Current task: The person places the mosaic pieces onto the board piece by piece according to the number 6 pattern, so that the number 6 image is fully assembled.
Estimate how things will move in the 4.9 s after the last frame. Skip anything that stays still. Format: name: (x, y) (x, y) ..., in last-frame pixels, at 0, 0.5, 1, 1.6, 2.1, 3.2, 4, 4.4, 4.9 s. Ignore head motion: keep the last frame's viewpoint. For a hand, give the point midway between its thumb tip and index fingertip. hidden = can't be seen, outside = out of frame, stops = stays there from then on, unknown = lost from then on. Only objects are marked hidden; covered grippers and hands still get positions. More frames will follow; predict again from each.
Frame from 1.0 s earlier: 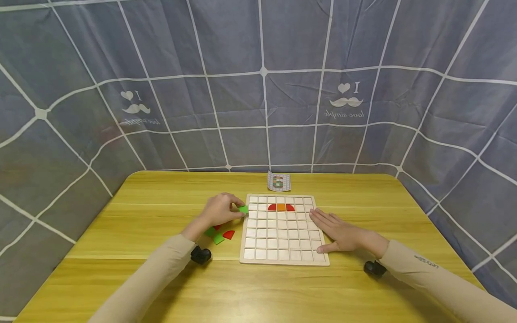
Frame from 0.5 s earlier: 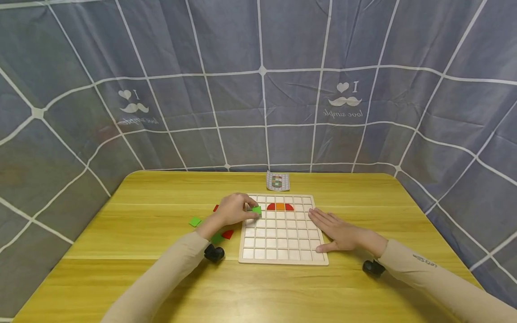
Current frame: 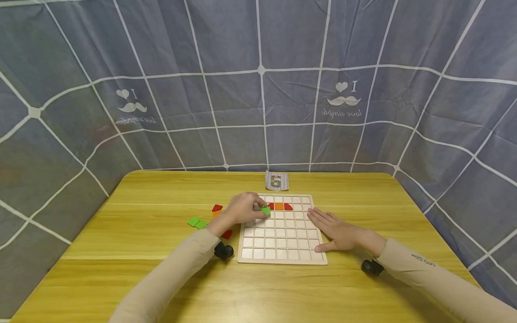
orange square tile: (216, 214) (216, 214) (216, 214) (216, 214) (216, 214) hidden (217, 213) (223, 213) (226, 214)
left hand: (265, 212) (268, 214) (268, 215) (268, 214) (262, 211) (220, 211) (216, 213) (223, 214) (224, 216)

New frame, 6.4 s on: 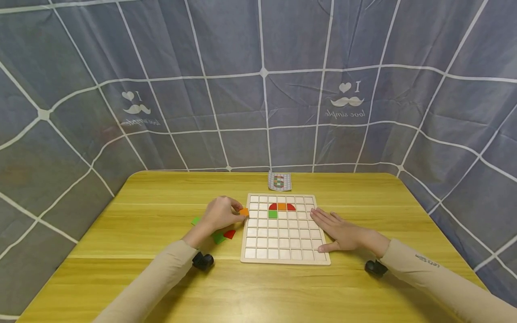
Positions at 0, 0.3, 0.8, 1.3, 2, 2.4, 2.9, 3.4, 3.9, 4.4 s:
orange square tile: (244, 212) (252, 215) (263, 220) (270, 221) stops
left hand: (242, 215) (250, 218) (260, 222) (268, 224) (270, 223) (269, 223) (269, 223) (269, 224) (267, 223) (246, 221)

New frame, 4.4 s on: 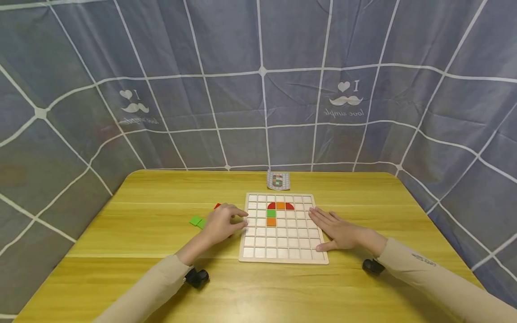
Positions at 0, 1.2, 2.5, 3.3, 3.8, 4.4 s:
left hand: (244, 221) (199, 221) (194, 220) (192, 221) (192, 222) (201, 219)

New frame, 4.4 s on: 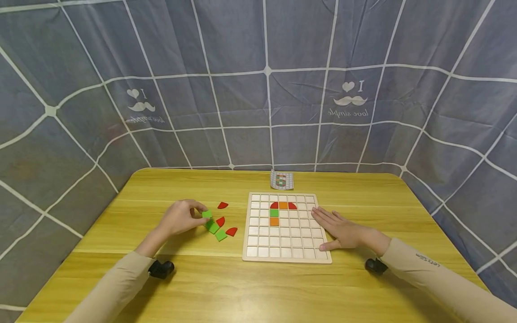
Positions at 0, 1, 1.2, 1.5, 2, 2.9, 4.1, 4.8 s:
green square tile: (207, 214) (250, 211) (257, 209) (266, 212) (276, 213) (284, 220) stops
left hand: (205, 217) (250, 214) (256, 212) (266, 213) (275, 216) (282, 222) (283, 223) (266, 215)

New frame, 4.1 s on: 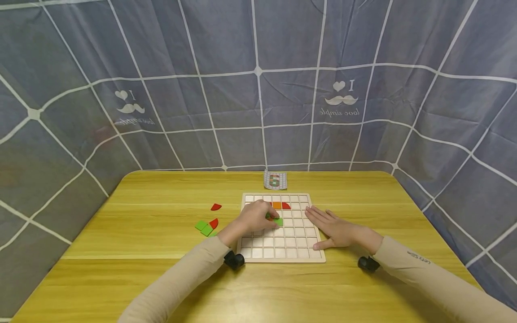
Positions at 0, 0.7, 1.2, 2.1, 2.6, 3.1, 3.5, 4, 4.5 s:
red quarter-circle tile: (225, 234) (225, 234) (225, 234) (225, 234) (224, 232) (227, 230) (226, 230) (233, 223) (250, 221)
left hand: (277, 223) (259, 216) (238, 214) (222, 230) (224, 236) (224, 232) (224, 232) (231, 225) (248, 223)

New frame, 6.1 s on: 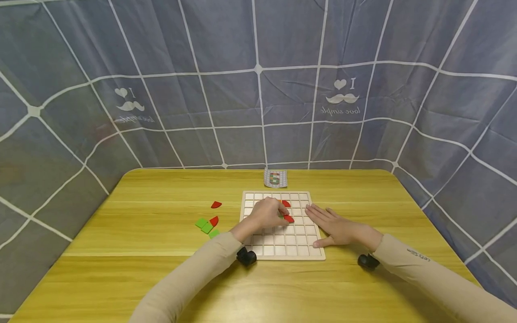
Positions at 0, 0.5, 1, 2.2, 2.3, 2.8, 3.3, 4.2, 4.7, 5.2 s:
left hand: (286, 220) (286, 221) (286, 222) (285, 221) (285, 220) (278, 213) (251, 210) (204, 220) (201, 223) (201, 224)

